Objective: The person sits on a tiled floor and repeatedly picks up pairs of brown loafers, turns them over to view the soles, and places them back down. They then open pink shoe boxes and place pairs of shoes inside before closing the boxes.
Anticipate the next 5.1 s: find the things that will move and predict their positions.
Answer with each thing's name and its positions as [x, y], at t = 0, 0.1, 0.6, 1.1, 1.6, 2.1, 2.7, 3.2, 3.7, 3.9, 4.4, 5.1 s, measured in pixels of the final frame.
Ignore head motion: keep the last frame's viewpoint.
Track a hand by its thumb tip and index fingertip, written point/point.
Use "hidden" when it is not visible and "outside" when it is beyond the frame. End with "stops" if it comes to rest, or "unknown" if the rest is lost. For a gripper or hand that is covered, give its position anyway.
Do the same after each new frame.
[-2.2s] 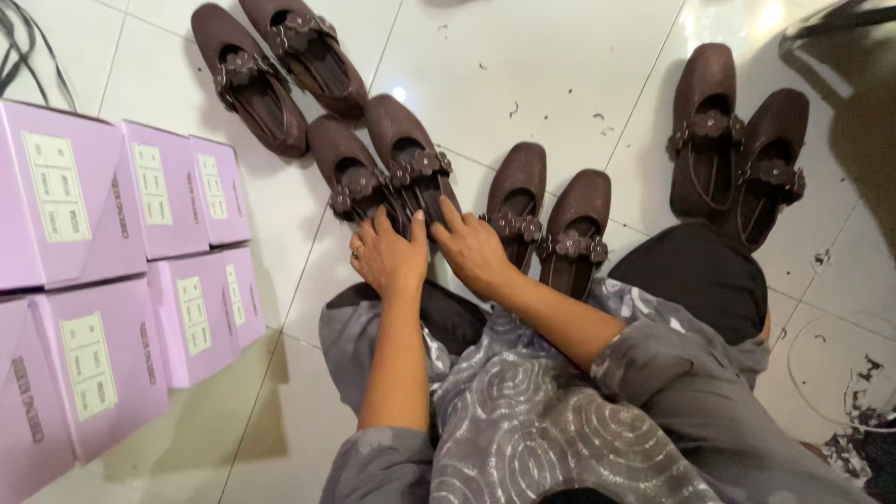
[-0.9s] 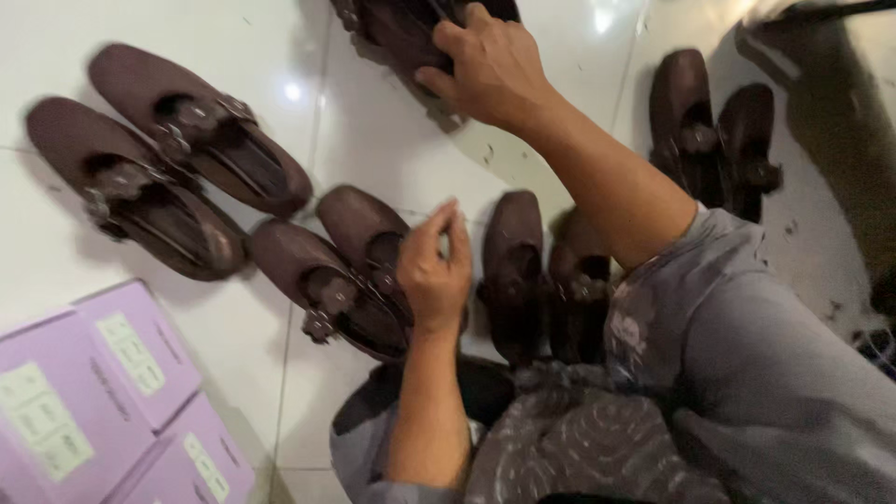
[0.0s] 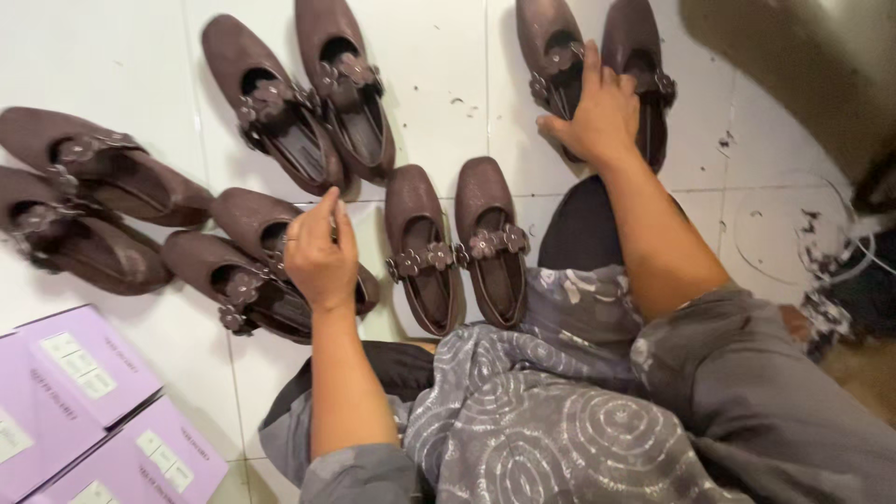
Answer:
brown flower-strap loafer: [344, 87] [344, 87] [421, 44] [409, 43] [399, 121] [417, 113] [439, 98] [448, 110] [463, 114] [403, 82] [426, 46] [482, 39]
brown flower-strap loafer: [553, 63] [553, 63] [515, 58] [539, 60] [483, 103] [484, 104] [499, 96] [516, 43] [515, 56] [515, 56] [495, 40] outside
left hand: [341, 203]/[332, 189] [369, 188]/[346, 166] [428, 141]/[417, 122] [430, 118]/[356, 73] [418, 214]/[447, 169] [434, 212]/[458, 167] [449, 210]/[471, 162] [457, 208]/[462, 168] [474, 199]/[452, 171] [442, 144]/[364, 139] [456, 139]/[433, 127] [338, 146]/[276, 149]
right hand: [544, 127]/[596, 44] [537, 130]/[595, 37] [531, 138]/[550, 39] [529, 107]/[545, 53] [531, 148]/[458, 156] [536, 143]/[461, 152] [553, 138]/[473, 152] [507, 103]/[546, 20] [485, 143]/[492, 141] [507, 163]/[519, 153] [443, 95]/[479, 105] [531, 40]/[552, 47]

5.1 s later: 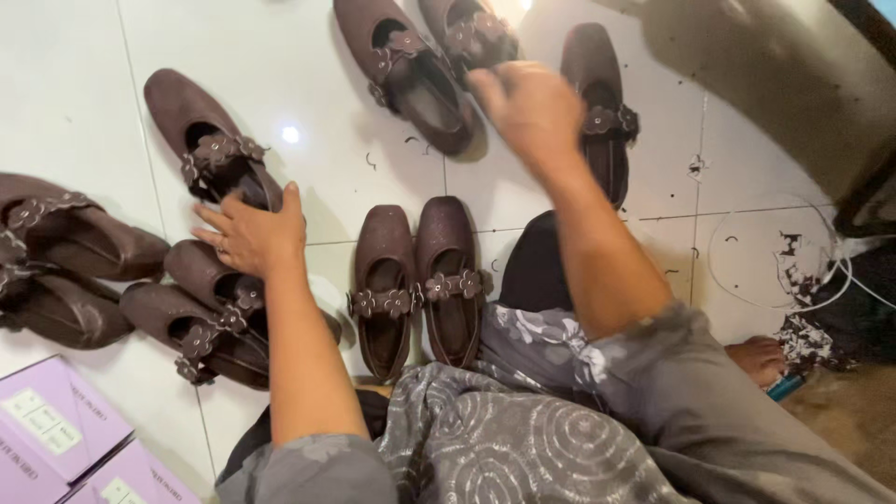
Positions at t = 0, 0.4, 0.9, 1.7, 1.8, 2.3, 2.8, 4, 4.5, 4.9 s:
brown flower-strap loafer: [213, 147] [215, 154] [291, 235] [282, 298] [283, 292] [275, 273] [251, 205] [269, 155] stops
brown flower-strap loafer: [469, 35] [487, 75] stops
brown flower-strap loafer: [599, 112] [590, 113] [490, 155] [415, 210] [414, 209] [394, 212] [368, 145] [320, 104] stops
left hand: [291, 188]/[228, 195] [303, 196]/[214, 187] [359, 314]/[362, 233] [362, 361]/[389, 278] [360, 359]/[389, 277] [328, 347]/[367, 266] [336, 263]/[309, 225] [325, 257]/[283, 236] [313, 237]/[271, 224] [273, 325]/[233, 308]
right hand: [475, 79]/[501, 83] [559, 174]/[649, 98] [544, 206]/[467, 167] [471, 231]/[395, 246] [472, 233]/[391, 247] [449, 232]/[374, 258] [381, 185]/[370, 135] [336, 196]/[324, 151] [331, 209]/[338, 176] [315, 207]/[320, 164]

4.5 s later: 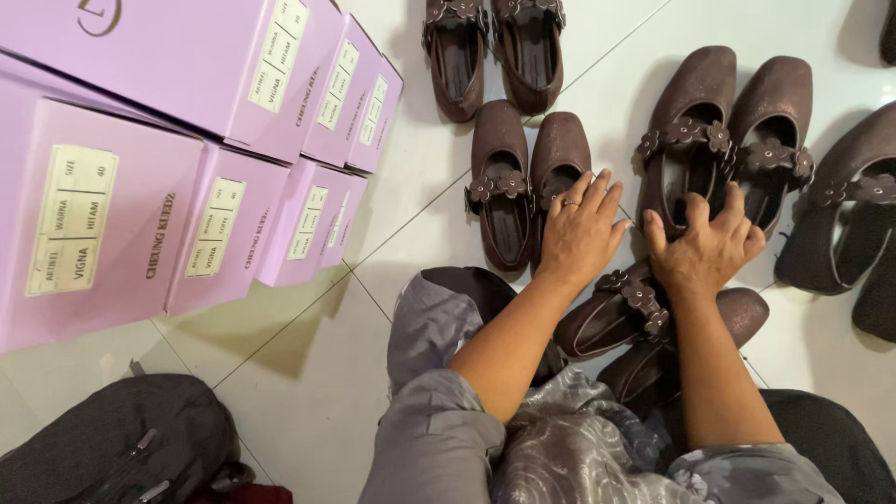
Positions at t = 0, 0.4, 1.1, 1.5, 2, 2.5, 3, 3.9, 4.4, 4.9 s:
brown flower-strap loafer: [878, 294] [878, 294] [878, 294] [878, 294] [878, 294] [878, 294] [878, 294] [878, 294] outside outside
pink shoe box: [175, 67] [175, 67] outside [489, 302] [470, 336] [433, 327] [397, 352] [382, 265] [461, 58] [403, 236]
left hand: [628, 223]/[617, 184] [580, 253]/[574, 214] [401, 335]/[372, 303] [362, 393]/[348, 318] [326, 391]/[357, 343] [330, 421]/[367, 380] [294, 369]/[291, 338] [303, 263]/[296, 256] [343, 209]/[335, 185] [246, 346]/[267, 339]
right hand: [651, 219]/[690, 209] [653, 208]/[701, 190] [302, 97]/[235, 3] [409, 433]/[429, 385] outside unknown

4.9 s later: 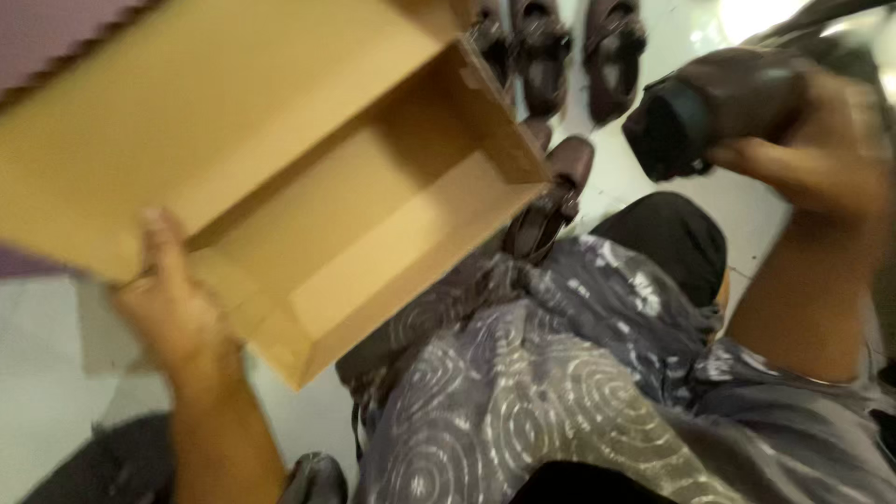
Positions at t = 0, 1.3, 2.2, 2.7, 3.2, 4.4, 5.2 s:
brown flower-strap loafer: [613, 56] [613, 56] [460, 226] [398, 245] [394, 233] [425, 232] outside
brown flower-strap loafer: [728, 109] [409, 306] [386, 329] [438, 295] [432, 293] [433, 300] outside
pink shoe box: [294, 175] [345, 200] [335, 212] [340, 222] [336, 200] [394, 203] outside
left hand: [151, 220]/[175, 229] [255, 288]/[253, 274] [281, 251]/[301, 249] [284, 252]/[310, 255] [321, 258]/[314, 248] [271, 248]/[296, 219] [330, 237]/[291, 223]
right hand: [701, 158]/[710, 93] [589, 64]/[592, 55] [533, 179]/[531, 134] [467, 190]/[434, 168] [465, 222]/[443, 166] [509, 172]/[504, 172] outside

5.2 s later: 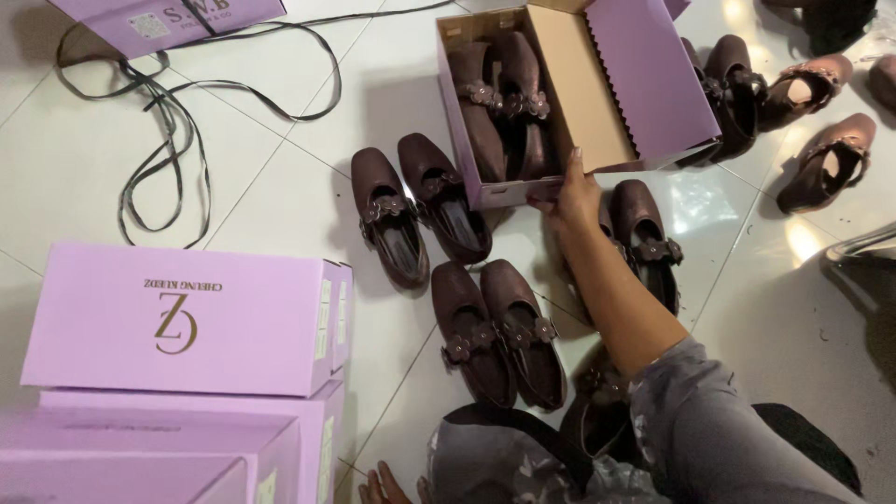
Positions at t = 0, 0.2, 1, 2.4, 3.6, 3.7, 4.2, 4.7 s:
brown flower-strap loafer: [595, 224] [595, 224] [595, 224] [732, 314] outside stops
brown flower-strap loafer: [476, 105] [468, 62] hidden hidden hidden hidden hidden hidden
brown flower-strap loafer: [522, 105] [510, 64] hidden hidden hidden hidden hidden hidden
brown flower-strap loafer: [645, 245] [645, 245] [645, 245] [769, 306] outside outside outside [797, 346]
pink shoe box: [560, 98] [542, 76] [549, 181] stops
pink shoe box: [182, 319] [182, 319] [182, 319] [193, 319] [546, 425] [571, 440] [479, 411] [302, 381]
left hand: [418, 462]/[376, 448] [421, 466]/[379, 449] [431, 486]/[390, 476] [395, 336]/[346, 308] outside outside/[457, 483] outside outside
right hand: [581, 146]/[562, 160] [542, 106]/[521, 126] [327, 367]/[358, 309] [767, 338]/[783, 346] [845, 411]/[780, 408] [881, 423]/[819, 434] outside [797, 383]/[792, 372]

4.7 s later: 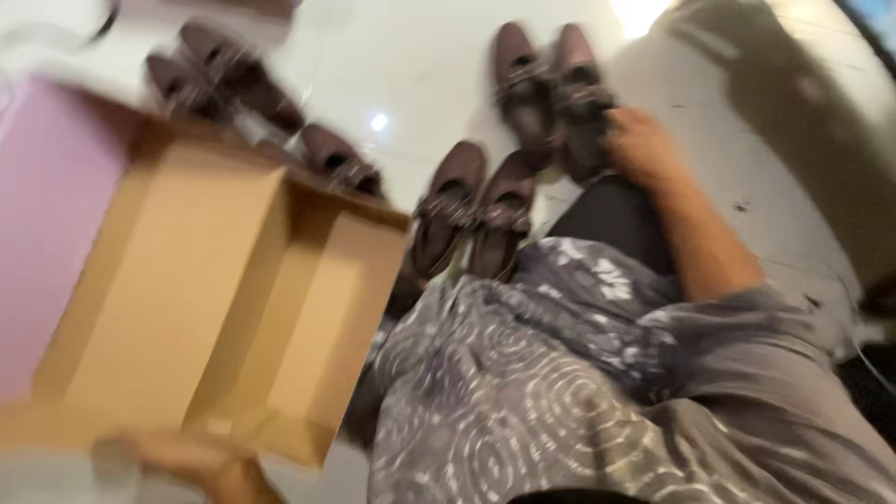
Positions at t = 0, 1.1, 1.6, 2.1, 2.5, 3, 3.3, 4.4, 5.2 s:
brown flower-strap loafer: [524, 95] [524, 95] [540, 119] [565, 111] [319, 357] [308, 318] [306, 300] [297, 237] [161, 1]
brown flower-strap loafer: [582, 101] [376, 351] [362, 371] [373, 370] [380, 386] [368, 365] [367, 339] [360, 243] outside
pink shoe box: [196, 280] [302, 295] [299, 326] [301, 321] [285, 304] [303, 291] [388, 285] [234, 227] [86, 8]
left hand: [118, 446]/[103, 428] [204, 443]/[187, 397] [207, 432]/[182, 402] [183, 443]/[178, 393] [195, 423]/[192, 376] [255, 399]/[237, 383] [276, 422]/[246, 386] [305, 352]/[322, 334] [261, 343]/[236, 353]
right hand: [608, 144]/[605, 135] [344, 433]/[335, 401] [546, 90]/[566, 82] [554, 119]/[571, 78] [389, 286]/[356, 291] [405, 250]/[369, 239] [492, 148]/[475, 146] [418, 319]/[424, 247] [305, 92]/[317, 88]

